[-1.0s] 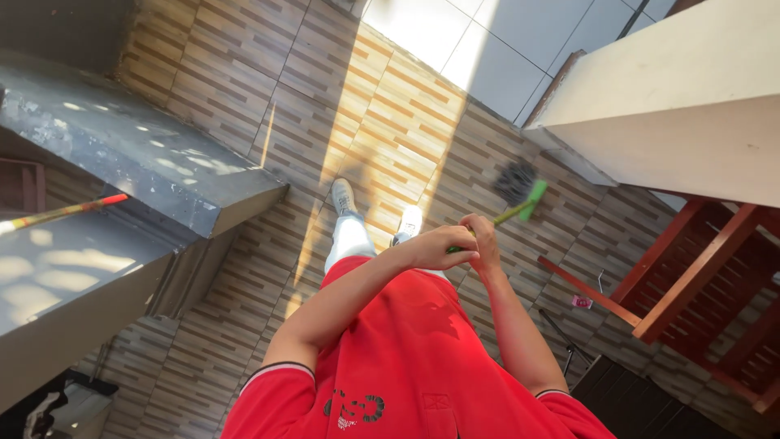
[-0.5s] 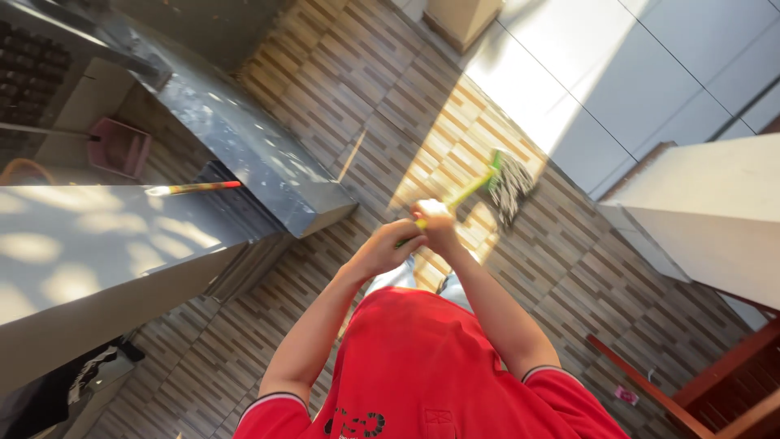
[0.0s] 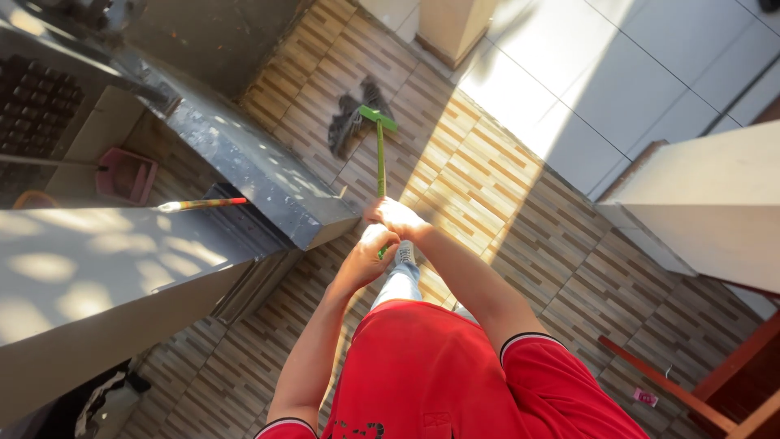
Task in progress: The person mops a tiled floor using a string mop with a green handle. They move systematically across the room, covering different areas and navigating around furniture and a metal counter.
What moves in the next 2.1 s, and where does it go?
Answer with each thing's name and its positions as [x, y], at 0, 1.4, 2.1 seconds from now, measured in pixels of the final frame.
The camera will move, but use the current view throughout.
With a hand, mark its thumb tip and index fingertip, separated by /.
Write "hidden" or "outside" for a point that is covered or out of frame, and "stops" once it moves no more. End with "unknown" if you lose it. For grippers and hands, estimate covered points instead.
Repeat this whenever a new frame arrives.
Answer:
string mop with green handle: [380, 141] [468, 301] [492, 359]
left hand: [400, 250]/[402, 242] [378, 333]/[385, 329] [451, 428]/[457, 419]
right hand: [369, 227]/[373, 226] [384, 321]/[381, 316] [425, 381]/[437, 365]

